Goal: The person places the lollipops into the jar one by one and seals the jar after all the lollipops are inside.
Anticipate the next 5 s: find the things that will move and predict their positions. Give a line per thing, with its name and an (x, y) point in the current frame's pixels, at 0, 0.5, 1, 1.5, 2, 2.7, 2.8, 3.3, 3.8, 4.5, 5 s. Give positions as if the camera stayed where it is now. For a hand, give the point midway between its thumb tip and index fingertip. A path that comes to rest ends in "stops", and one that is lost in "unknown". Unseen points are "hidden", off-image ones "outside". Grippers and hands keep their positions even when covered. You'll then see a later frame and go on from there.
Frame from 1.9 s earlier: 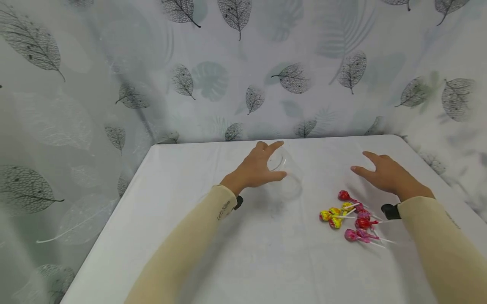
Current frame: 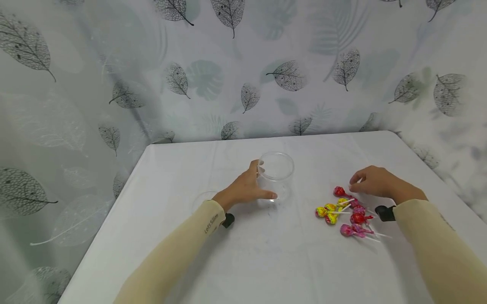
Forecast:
red lollipop: (342, 193) (342, 193) (342, 193) (341, 192) (342, 188) (337, 168) (333, 165) (308, 152) (292, 151) (279, 161) (276, 163)
left hand: (272, 178) (268, 171) (272, 163) (279, 165) (273, 166) stops
right hand: (353, 189) (356, 198) (355, 202) (356, 202) (356, 193) (348, 164) (345, 161) (321, 150) (304, 148) (290, 156) (287, 158)

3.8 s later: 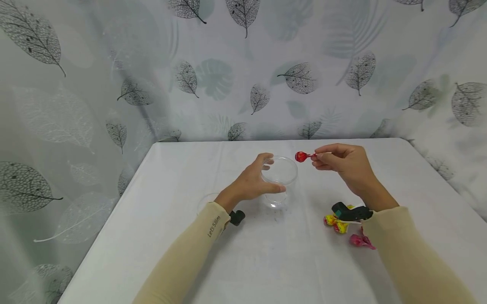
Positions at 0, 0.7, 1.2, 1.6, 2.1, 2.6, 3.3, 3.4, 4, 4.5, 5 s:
red lollipop: (304, 156) (289, 165) (286, 167) (283, 170) (280, 175) (275, 193) (277, 187) stops
right hand: (317, 154) (301, 160) (298, 163) (295, 165) (290, 170) (288, 171) (306, 166) (312, 166) (350, 177) (357, 196) (356, 206)

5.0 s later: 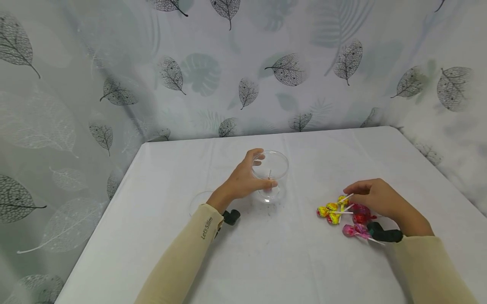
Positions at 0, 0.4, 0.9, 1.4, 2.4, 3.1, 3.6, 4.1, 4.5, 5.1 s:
yellow lollipop: (333, 206) (332, 204) (328, 200) (326, 195) (321, 177) (315, 167) (306, 160) (296, 154) (291, 154) (282, 156)
right hand: (347, 197) (347, 198) (344, 197) (341, 188) (341, 170) (334, 161) (326, 155) (317, 150) (310, 150) (301, 153)

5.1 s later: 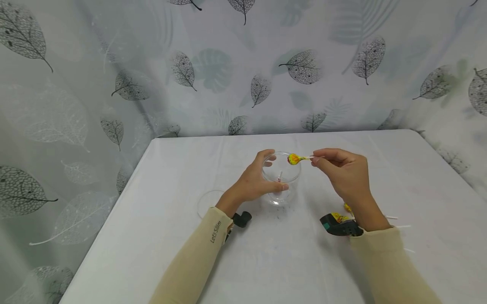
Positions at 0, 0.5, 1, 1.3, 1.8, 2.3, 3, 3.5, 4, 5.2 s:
yellow lollipop: (295, 159) (288, 168) (286, 177) (287, 194) stops
yellow lollipop: (348, 208) (348, 208) (348, 208) (348, 208) (348, 208) (348, 208) (348, 203) (345, 194) (341, 188) (330, 168)
right hand: (316, 155) (305, 162) (301, 167) (306, 164) (339, 162) (351, 192) (348, 198) (344, 193) (347, 188) (337, 165)

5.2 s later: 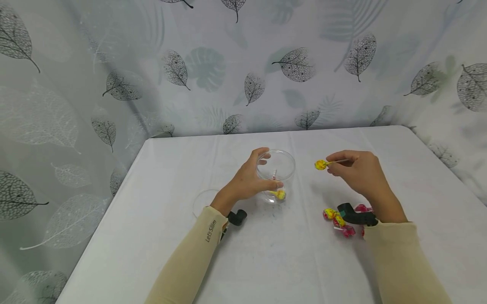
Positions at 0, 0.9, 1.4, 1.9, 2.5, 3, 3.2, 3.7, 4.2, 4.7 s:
yellow lollipop: (323, 165) (304, 159) (296, 160) (290, 166) (284, 171) (280, 174) (279, 175) (278, 176) (278, 177) (264, 196)
right hand: (331, 162) (314, 158) (306, 159) (298, 164) (292, 167) (289, 171) (288, 172) (288, 173) (287, 172) (288, 167)

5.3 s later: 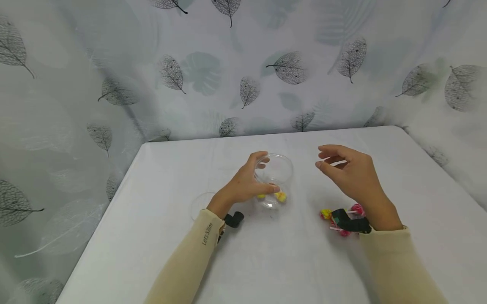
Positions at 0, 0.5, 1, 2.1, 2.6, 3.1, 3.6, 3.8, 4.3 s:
yellow lollipop: (326, 215) (326, 215) (326, 215) (325, 211) (320, 208) (321, 200) (323, 184) (321, 181) (316, 174)
right hand: (320, 157) (353, 177) (344, 205) (335, 202) (332, 202) (332, 196) (336, 181) (335, 176) (331, 169)

